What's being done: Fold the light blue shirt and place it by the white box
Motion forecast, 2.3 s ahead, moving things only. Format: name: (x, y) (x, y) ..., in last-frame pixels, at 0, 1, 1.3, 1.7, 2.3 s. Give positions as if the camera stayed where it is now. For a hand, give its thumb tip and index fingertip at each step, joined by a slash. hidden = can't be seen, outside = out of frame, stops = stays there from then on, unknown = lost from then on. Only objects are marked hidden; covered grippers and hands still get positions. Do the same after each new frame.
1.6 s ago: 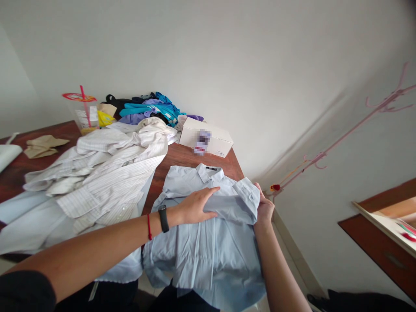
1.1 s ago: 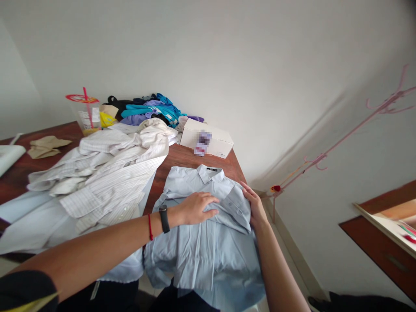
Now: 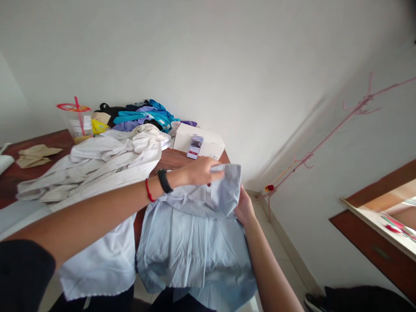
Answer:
left hand: (225, 175)/(220, 179) (220, 208)/(223, 208) (176, 183)/(184, 179) (169, 174)/(164, 176) (164, 168)/(157, 170)

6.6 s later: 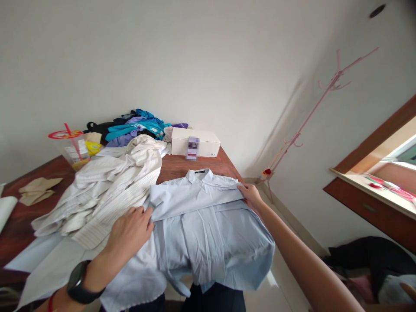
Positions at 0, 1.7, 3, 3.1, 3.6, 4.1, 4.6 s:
light blue shirt: (207, 224) (208, 226) (206, 224) (206, 223) (206, 211) stops
left hand: (147, 219)/(146, 222) (182, 201)/(186, 201) (167, 191)/(164, 184) (164, 191)/(164, 185) (173, 168)/(174, 164) (184, 188)/(192, 188) (191, 175)/(193, 178)
right hand: (238, 186)/(239, 192) (225, 282)/(211, 276) unknown

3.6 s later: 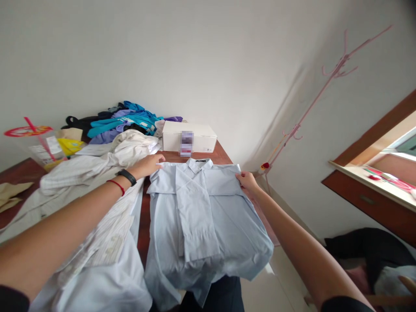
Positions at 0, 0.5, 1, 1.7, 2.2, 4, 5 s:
left hand: (163, 167)/(165, 162) (176, 189)/(185, 188) (183, 175)/(186, 178) (201, 188)/(207, 188) unknown
right hand: (236, 176)/(237, 176) (199, 280)/(192, 239) (222, 215)/(221, 218) (230, 198)/(229, 197) (222, 246)/(214, 241) (265, 170)/(267, 169) (265, 168)/(267, 168)

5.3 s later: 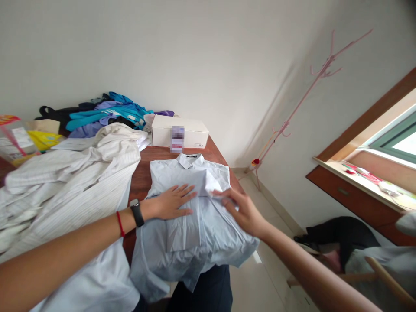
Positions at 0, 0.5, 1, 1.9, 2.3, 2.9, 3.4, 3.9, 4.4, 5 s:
left hand: (192, 213)/(197, 195) (200, 176)/(201, 179) unknown
right hand: (227, 201)/(221, 201) (227, 250)/(212, 243) (241, 224)/(221, 219) (223, 242)/(214, 221) (208, 175)/(208, 173) (206, 176)/(208, 180) (207, 178)/(209, 180) (207, 178)/(209, 180) (198, 189)/(197, 176) (198, 196)/(202, 176)

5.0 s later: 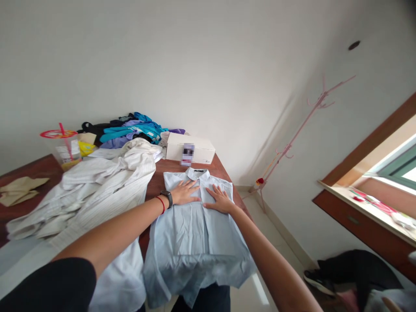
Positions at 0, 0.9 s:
left hand: (200, 202)/(200, 188) (140, 284)/(150, 255)
right hand: (204, 207)/(208, 190) (251, 269)/(253, 272)

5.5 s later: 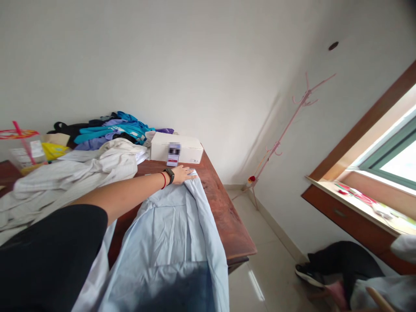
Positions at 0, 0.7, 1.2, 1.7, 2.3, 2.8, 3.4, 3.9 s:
left hand: (184, 179)/(196, 177) (198, 185)/(196, 185) (208, 209)/(207, 208) (206, 213)/(209, 208) (201, 209)/(205, 203) unknown

